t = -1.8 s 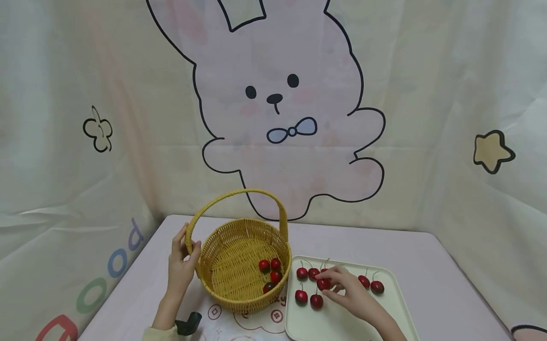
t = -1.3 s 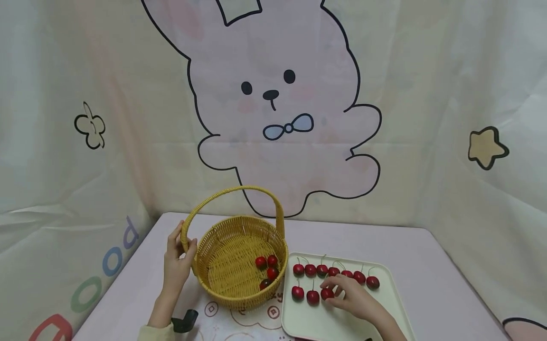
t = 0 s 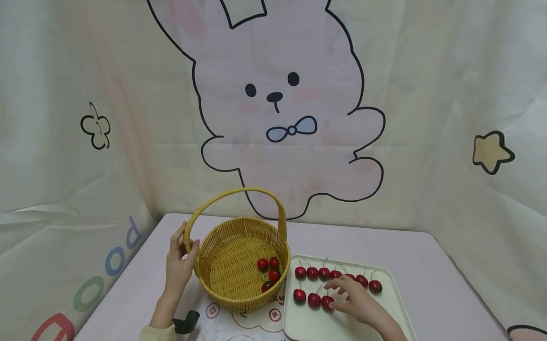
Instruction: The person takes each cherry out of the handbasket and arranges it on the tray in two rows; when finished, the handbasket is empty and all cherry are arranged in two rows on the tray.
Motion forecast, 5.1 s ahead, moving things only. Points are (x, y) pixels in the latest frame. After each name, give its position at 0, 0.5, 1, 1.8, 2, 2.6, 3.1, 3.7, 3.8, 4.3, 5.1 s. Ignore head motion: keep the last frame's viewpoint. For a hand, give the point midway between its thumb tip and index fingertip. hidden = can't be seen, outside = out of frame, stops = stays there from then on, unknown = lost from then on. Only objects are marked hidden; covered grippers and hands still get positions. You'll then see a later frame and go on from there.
red cherry: (262, 264) (262, 264) (262, 264) (262, 264) (262, 264) (263, 264) (262, 262) (259, 254) (260, 253) (267, 254) (294, 261)
right hand: (330, 298) (320, 287) (290, 277) (267, 266) (265, 264) (262, 264) (262, 267) (259, 256) (260, 256) (266, 257) (294, 265)

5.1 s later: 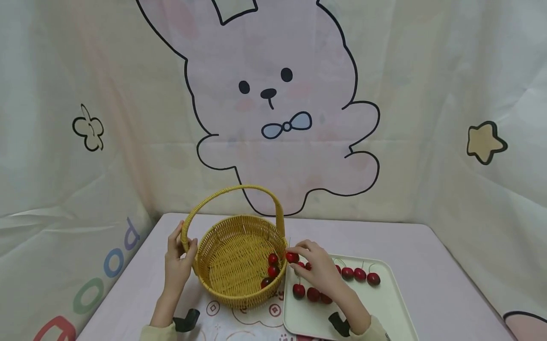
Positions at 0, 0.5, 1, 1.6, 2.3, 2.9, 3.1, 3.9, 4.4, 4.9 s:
red cherry: (292, 257) (310, 263) (328, 270) (340, 286) (340, 295) stops
right hand: (292, 260) (308, 267) (327, 274) (339, 290) (340, 300) (341, 299) (343, 295) (320, 278) (290, 272) (268, 270)

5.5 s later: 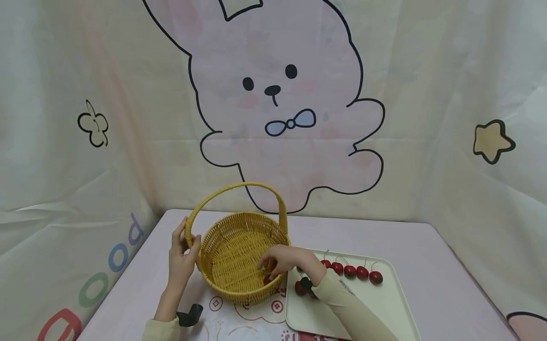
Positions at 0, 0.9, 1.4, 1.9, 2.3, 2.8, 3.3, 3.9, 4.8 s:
red cherry: (268, 279) (262, 275) (261, 261) (271, 256) (281, 255) (300, 255) (314, 260) (332, 274) (356, 289)
right hand: (266, 276) (261, 274) (261, 264) (270, 263) (280, 261) (298, 261) (314, 263) (332, 278) (357, 293)

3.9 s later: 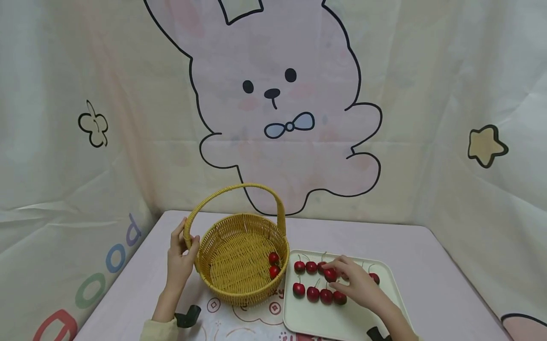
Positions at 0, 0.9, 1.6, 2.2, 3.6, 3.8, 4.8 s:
red cherry: (330, 275) (353, 290) (354, 298) stops
right hand: (330, 279) (354, 295) (353, 305) (352, 303) (297, 267) (285, 265) (272, 272)

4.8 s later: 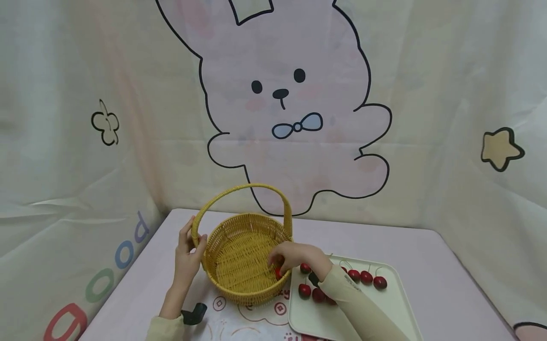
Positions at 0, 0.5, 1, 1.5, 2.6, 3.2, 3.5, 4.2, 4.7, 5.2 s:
red cherry: (279, 273) (280, 272) (274, 269) (269, 256) (280, 254) (300, 258) (311, 259) (336, 269) (356, 280) (373, 294)
right hand: (278, 273) (278, 275) (272, 271) (268, 262) (280, 257) (301, 262) (312, 263) (339, 273) (359, 285) (374, 299)

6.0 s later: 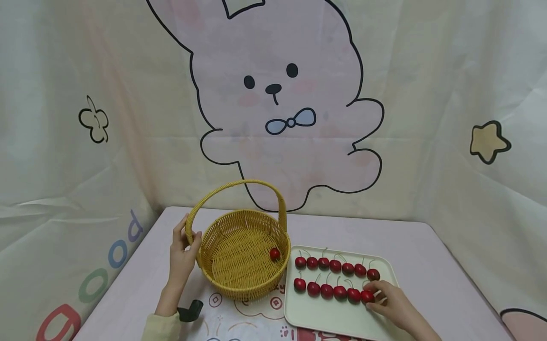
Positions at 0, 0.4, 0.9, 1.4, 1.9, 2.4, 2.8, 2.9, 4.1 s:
red cherry: (274, 254) (274, 254) (274, 254) (274, 254) (274, 254) (274, 254) (274, 254) (274, 254) (266, 243)
right hand: (369, 301) (369, 297) (353, 277) (318, 262) (288, 255) (273, 255) (272, 257) (272, 258) (265, 245)

